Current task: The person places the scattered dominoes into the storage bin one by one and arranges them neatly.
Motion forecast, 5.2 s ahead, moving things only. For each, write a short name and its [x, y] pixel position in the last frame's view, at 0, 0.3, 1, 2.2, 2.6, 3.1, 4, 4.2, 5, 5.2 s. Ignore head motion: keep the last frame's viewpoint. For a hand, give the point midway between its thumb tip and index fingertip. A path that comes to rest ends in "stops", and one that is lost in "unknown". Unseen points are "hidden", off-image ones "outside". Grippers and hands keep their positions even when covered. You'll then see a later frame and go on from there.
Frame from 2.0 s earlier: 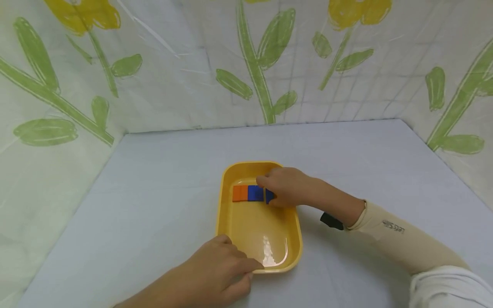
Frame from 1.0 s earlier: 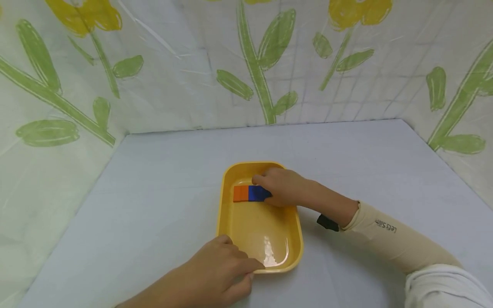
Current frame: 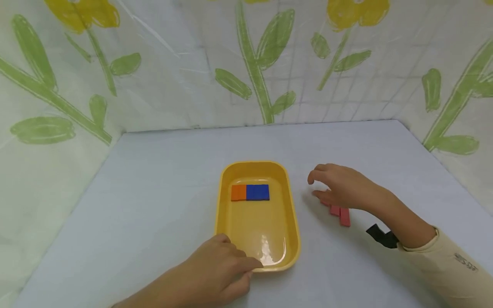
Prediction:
pink domino: hidden [329, 195] [327, 198] [304, 195] [289, 200] [272, 218] [256, 225] [252, 226] [237, 212] [236, 210]
right hand: [310, 191] [319, 199] [321, 203] [299, 200] [284, 206] [267, 221] [251, 234] [253, 239] [246, 234] [244, 235]

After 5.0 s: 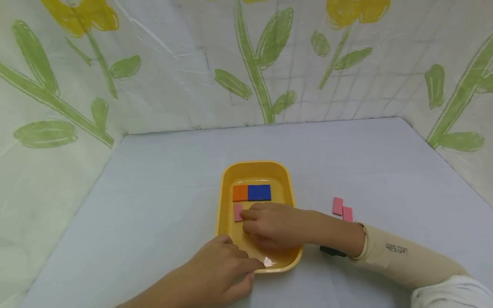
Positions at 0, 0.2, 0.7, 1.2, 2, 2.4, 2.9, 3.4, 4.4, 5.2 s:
pink domino: [337, 206] [337, 206] [337, 206] [337, 206] [337, 206] [337, 206] [337, 207] [335, 202] [316, 200] [291, 204]
right hand: [248, 235] [245, 236] [241, 242] [243, 248] [271, 222] [302, 200] [337, 213] [332, 210] [314, 206] [285, 208]

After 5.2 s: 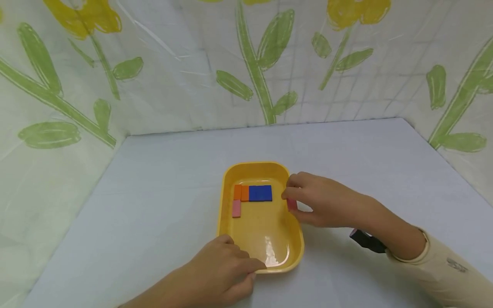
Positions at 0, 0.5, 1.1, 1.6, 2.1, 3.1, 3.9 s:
pink domino: [292, 204] [276, 219] hidden hidden [248, 221] [244, 209] [244, 208]
right hand: [286, 209] [271, 220] [253, 232] [254, 239] [256, 243] [254, 236] [267, 231]

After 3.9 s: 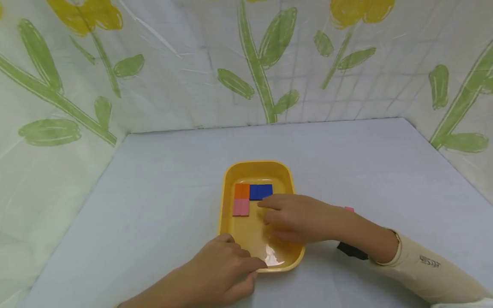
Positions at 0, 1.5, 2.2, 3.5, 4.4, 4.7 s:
pink domino: [350, 210] [350, 218] [339, 214] [304, 204] [281, 212] [275, 217]
right hand: [268, 230] [344, 224] [335, 221] [299, 210] [276, 217] [270, 221]

